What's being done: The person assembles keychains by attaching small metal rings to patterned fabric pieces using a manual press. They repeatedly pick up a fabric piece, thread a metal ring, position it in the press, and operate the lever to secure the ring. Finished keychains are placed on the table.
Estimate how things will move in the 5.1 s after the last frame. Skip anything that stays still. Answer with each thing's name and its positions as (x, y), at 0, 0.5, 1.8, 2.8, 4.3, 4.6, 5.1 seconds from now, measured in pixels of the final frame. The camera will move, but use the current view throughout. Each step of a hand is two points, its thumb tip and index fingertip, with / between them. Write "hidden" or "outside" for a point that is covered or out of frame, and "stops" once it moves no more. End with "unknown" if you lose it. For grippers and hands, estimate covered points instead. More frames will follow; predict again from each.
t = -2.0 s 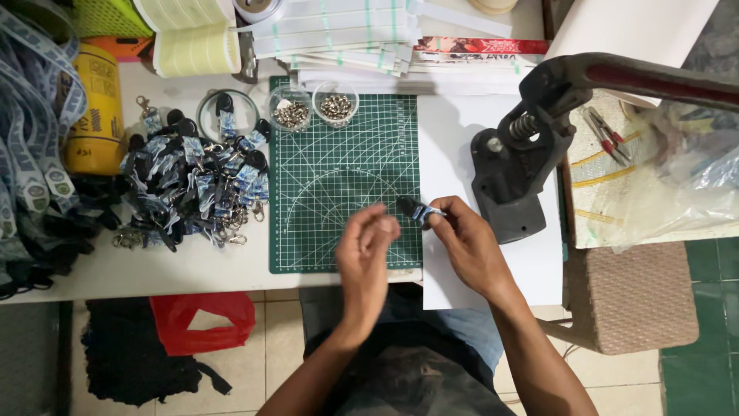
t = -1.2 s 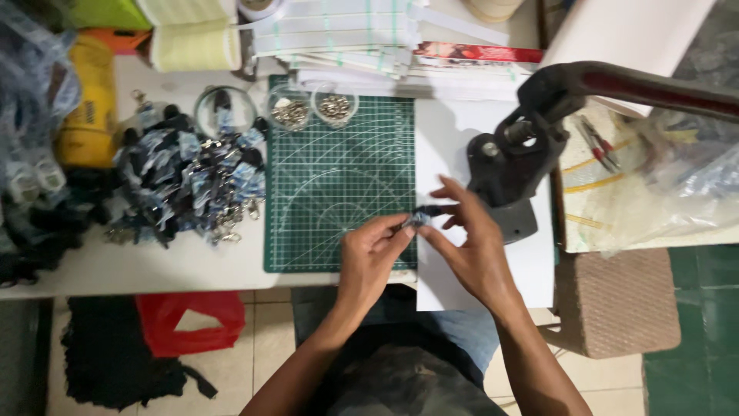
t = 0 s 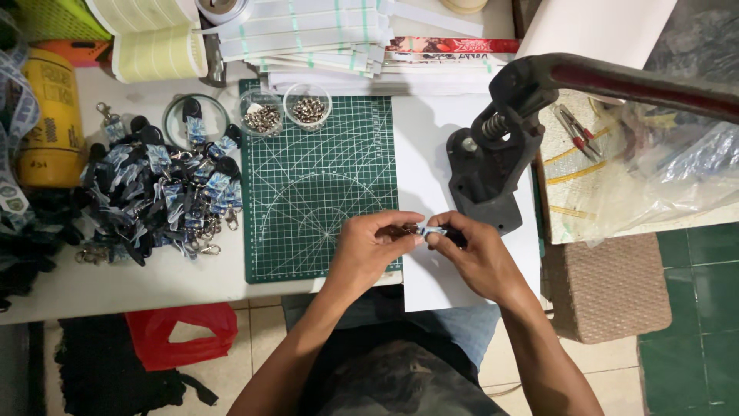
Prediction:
blue patterned keychain with black buckle: (431, 231) (609, 151) (503, 141) (501, 144) (466, 145) stops
black and red hand press lever: (641, 84) (641, 84) (641, 84) (641, 84) (602, 141) (594, 137) (585, 166)
left hand: (419, 241)/(421, 219) (421, 186)/(423, 176) (490, 138)/(479, 140) (493, 152)/(494, 141) (472, 154)/(471, 139) (511, 111)/(513, 80) (678, 308)/(654, 288)
right hand: (430, 237)/(429, 229) (614, 155)/(621, 152) (527, 110)/(526, 106) (542, 94)/(536, 92) (606, 158)/(627, 144) (611, 168)/(622, 158) (618, 239)/(627, 243)

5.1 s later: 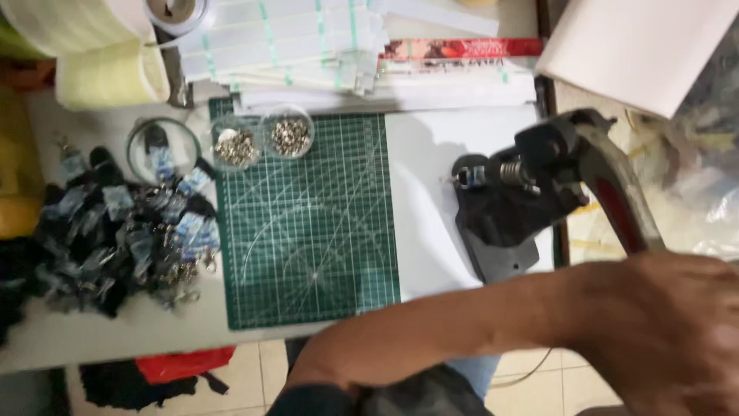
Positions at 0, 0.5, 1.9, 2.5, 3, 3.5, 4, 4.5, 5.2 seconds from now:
blue patterned keychain with black buckle: (471, 177) hidden (464, 106) (422, 201) (409, 229) (408, 249) (405, 241) (372, 172) (344, 123)
black and red hand press lever: (621, 208) (650, 127) (730, 134) stops
left hand: (733, 401)/(702, 369) (522, 124)/(566, 84) (439, 106)/(446, 98) (396, 206)/(406, 187) (393, 236)/(398, 213) (388, 247)/(385, 246) (389, 257)/(384, 234) (358, 163)/(356, 142) (228, 229)/(219, 224)
right hand: (657, 294)/(668, 299) (694, 156)/(698, 159) (525, 93)/(511, 82) (478, 206)/(446, 207) (440, 207)/(417, 207) (424, 249)/(416, 224) (422, 242)/(413, 216) (399, 173)/(395, 148) (351, 221)/(344, 192)

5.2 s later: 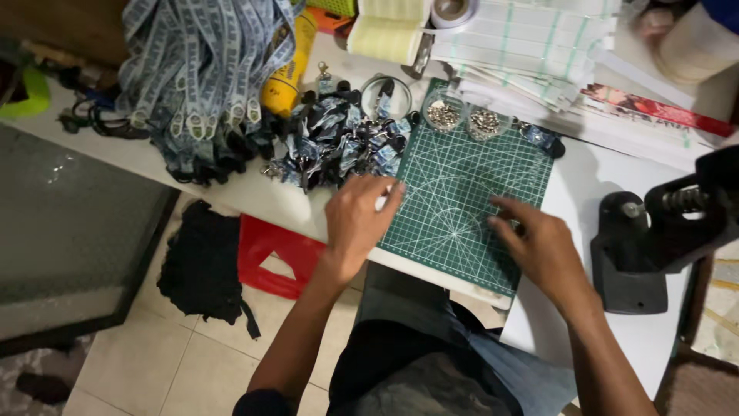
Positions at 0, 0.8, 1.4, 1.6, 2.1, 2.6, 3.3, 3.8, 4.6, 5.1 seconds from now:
blue patterned keychain with black buckle: hidden (437, 172) (434, 194) (435, 192) (435, 192) (453, 199) (474, 204) (480, 215) (493, 221) (484, 202)
left hand: (400, 185)/(394, 179) (436, 185)/(432, 175) (421, 203)/(428, 192) (423, 200)/(428, 190) (423, 199)/(429, 189) (444, 207)/(446, 196) (460, 218)/(463, 205) (465, 222)/(470, 211) (479, 229)/(481, 216) (471, 210)/(473, 199)
right hand: (490, 224)/(492, 199) (478, 148)/(479, 137) (458, 107)/(463, 107) (453, 113)/(455, 109) (458, 101)/(462, 96) (477, 212)/(474, 211) (476, 219)/(472, 214) (477, 222)/(475, 206) (485, 226)/(481, 225) (481, 210)/(477, 207)

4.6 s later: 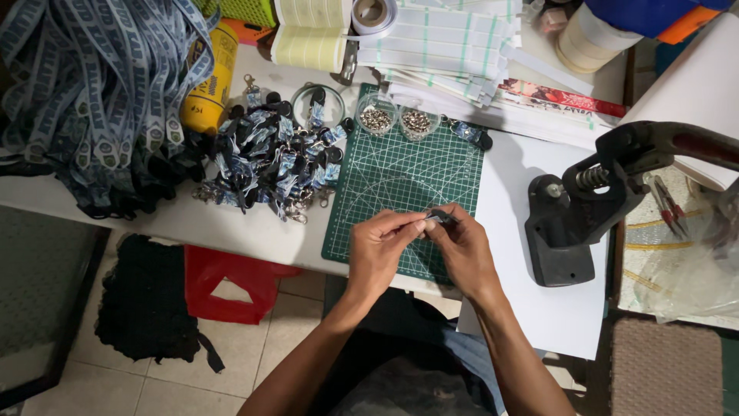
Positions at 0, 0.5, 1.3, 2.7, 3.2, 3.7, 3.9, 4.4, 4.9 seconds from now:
blue patterned keychain with black buckle: (434, 216) (424, 199) (413, 185) (441, 216) (465, 214) (460, 202) (462, 198) (462, 196) (476, 198)
left hand: (421, 226)/(422, 213) (413, 208)/(414, 197) (406, 189)/(406, 181) (435, 208)/(439, 206) (451, 209)/(459, 203) (441, 203)/(443, 195) (448, 209)/(446, 198) (453, 213)/(453, 202) (466, 217)/(466, 209)
right hand: (427, 222)/(424, 222) (422, 208)/(418, 205) (416, 118)/(418, 117) (471, 223)/(467, 218) (487, 227)/(484, 222) (482, 223)/(483, 219) (481, 220)/(479, 217) (469, 221)/(469, 216) (473, 216)/(470, 205)

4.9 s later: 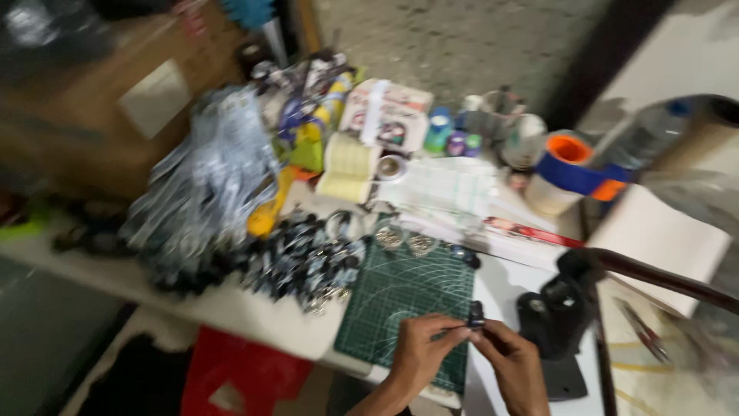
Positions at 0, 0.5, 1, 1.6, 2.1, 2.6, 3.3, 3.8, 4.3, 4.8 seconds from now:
blue patterned keychain with black buckle: (475, 318) (474, 319) (473, 327) (469, 329) (470, 330) (475, 334) (477, 336) (479, 347) (500, 385) (531, 288)
left hand: (465, 332)/(465, 326) (461, 330)/(463, 325) (460, 341)/(462, 333) (460, 339)/(459, 330) (458, 341)/(460, 331) (461, 345)/(460, 318) (463, 349)/(464, 327) (451, 338)/(462, 341) (485, 369)/(491, 362) (527, 285)/(525, 274)
right hand: (474, 336)/(471, 326) (473, 336)/(470, 329) (477, 342)/(473, 338) (470, 344)/(465, 342) (468, 345)/(466, 347) (468, 350)/(464, 349) (470, 350)/(465, 349) (477, 356)/(473, 354) (508, 387)/(496, 368) (621, 307)/(614, 293)

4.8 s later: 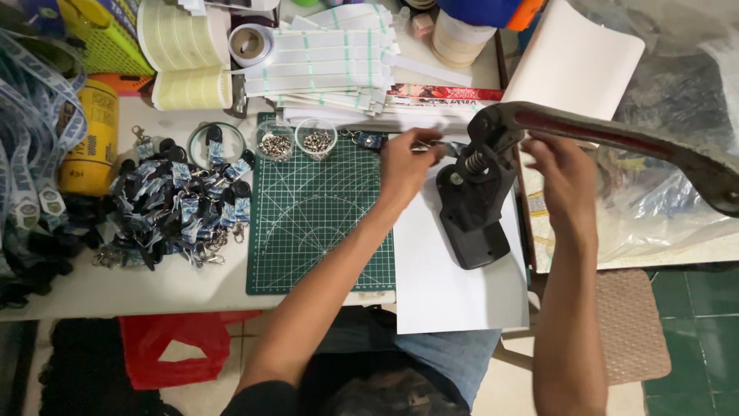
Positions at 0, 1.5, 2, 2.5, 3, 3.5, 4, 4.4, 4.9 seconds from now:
blue patterned keychain with black buckle: (448, 149) (462, 175) (463, 178) (458, 184) (460, 186) (454, 185) (447, 185) (449, 182) (452, 178)
black and red hand press lever: (618, 138) (618, 138) (618, 138) (585, 133) (577, 165) (570, 182) (556, 204) (573, 163) (604, 135)
left hand: (443, 148)/(440, 135) (459, 180)/(461, 171) (465, 187)/(461, 173) (465, 190)/(460, 177) (463, 191)/(461, 177) (533, 163)/(533, 137) (612, 242)/(591, 228) (551, 141)/(558, 116) (460, 191)/(458, 167)
right hand: (534, 146)/(527, 133) (499, 160)/(493, 145) (499, 177)/(495, 162) (589, 159)/(604, 156) (583, 194)/(606, 194) (579, 215)/(597, 221) (576, 248)/(591, 269) (577, 190)/(601, 196) (593, 129)/(613, 133)

